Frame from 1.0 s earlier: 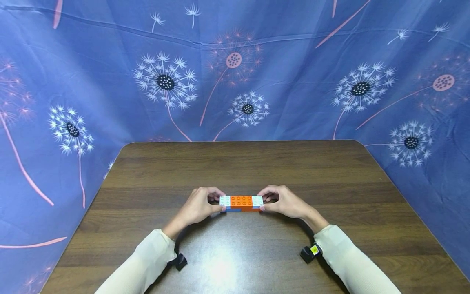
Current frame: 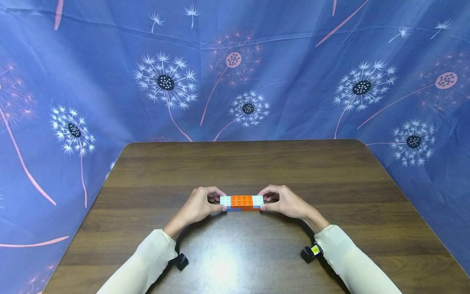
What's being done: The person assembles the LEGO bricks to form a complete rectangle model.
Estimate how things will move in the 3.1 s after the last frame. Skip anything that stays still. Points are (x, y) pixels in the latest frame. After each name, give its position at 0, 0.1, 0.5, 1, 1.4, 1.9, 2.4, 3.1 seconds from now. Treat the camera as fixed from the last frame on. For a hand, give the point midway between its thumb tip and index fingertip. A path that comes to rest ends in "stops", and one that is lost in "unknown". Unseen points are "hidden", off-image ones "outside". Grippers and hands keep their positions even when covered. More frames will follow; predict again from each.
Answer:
orange, white and blue LEGO block assembly: (242, 203) (241, 203) (242, 203) (242, 197) (243, 191) (243, 187) (243, 182) (243, 180)
left hand: (229, 205) (230, 205) (230, 205) (230, 198) (230, 189) (232, 185) (232, 180) (232, 176)
right hand: (264, 205) (264, 205) (264, 205) (265, 193) (265, 188) (262, 182) (263, 179) (261, 175)

